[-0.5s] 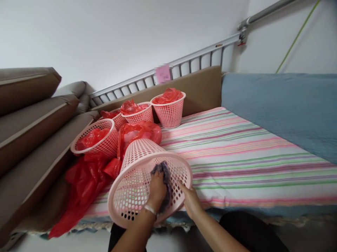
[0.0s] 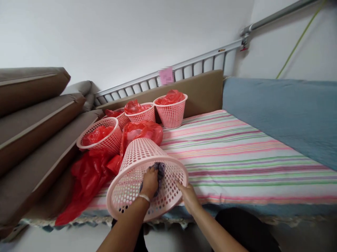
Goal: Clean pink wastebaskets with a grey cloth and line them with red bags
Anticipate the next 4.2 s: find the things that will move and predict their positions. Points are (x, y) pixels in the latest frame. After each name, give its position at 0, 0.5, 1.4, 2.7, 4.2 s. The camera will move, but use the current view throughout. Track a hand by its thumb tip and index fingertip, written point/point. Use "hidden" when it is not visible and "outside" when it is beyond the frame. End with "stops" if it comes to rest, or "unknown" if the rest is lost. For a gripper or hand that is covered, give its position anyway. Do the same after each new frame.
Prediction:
pink perforated wastebasket: (146, 180) (145, 178) hidden (145, 182) (152, 174)
grey cloth: (157, 175) (153, 172) hidden (148, 172) hidden
left hand: (155, 175)/(160, 172) (154, 168)/(154, 163) unknown

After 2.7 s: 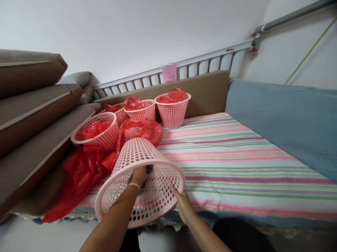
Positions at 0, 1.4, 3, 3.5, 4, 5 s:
pink perforated wastebasket: (140, 183) (148, 175) (141, 180) (143, 183) (140, 182) (138, 183)
grey cloth: (144, 172) hidden (154, 181) (149, 179) (145, 177) (138, 178)
right hand: (170, 184)/(168, 183) (176, 181)/(175, 181) (172, 182)/(170, 178) (171, 183)/(168, 183) (166, 184)/(165, 181) (167, 185)/(166, 183)

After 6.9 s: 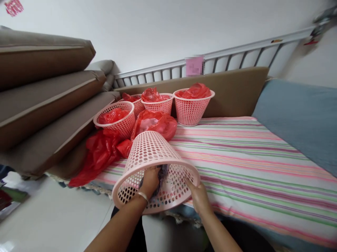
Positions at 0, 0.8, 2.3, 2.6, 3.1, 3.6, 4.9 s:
pink perforated wastebasket: (154, 173) (161, 173) (140, 177) (141, 196) (140, 203) (125, 213) (147, 244)
grey cloth: (160, 176) (157, 181) (136, 191) (138, 197) (128, 185) (156, 190) (179, 190)
left hand: (158, 173)/(163, 168) (155, 203)/(164, 187) (115, 179)/(124, 164) (123, 193)/(136, 175) (110, 196)/(118, 175) (101, 188)/(115, 170) (104, 207)/(115, 176)
right hand: (184, 176)/(184, 176) (186, 193)/(188, 188) (145, 203)/(140, 193) (153, 231)/(135, 183) (132, 183)/(130, 158) (165, 177)/(163, 165) (196, 191)/(187, 155)

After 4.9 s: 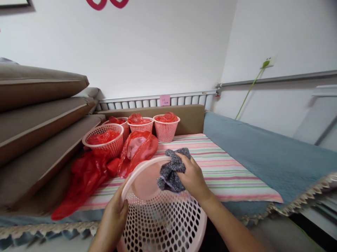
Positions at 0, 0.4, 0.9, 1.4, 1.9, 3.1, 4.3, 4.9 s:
pink perforated wastebasket: (161, 208) (150, 205) (147, 206) (146, 205) (147, 205) (145, 204) (145, 203) (154, 199)
grey cloth: (173, 172) (138, 172) (169, 175) (167, 172) (128, 171) (150, 164) (162, 170) (158, 160)
left hand: (130, 195)/(130, 177) (132, 175)/(138, 161) (122, 184)/(129, 167) (120, 182)/(128, 164) (131, 171)/(137, 159) (126, 169)/(134, 161) (122, 180)/(125, 168) (132, 170)/(141, 159)
right hand: (181, 170)/(174, 152) (144, 169)/(134, 157) (173, 169)/(174, 157) (171, 165)/(170, 153) (131, 173)/(120, 163) (158, 158)/(150, 145) (169, 166)/(166, 151) (166, 158)/(158, 143)

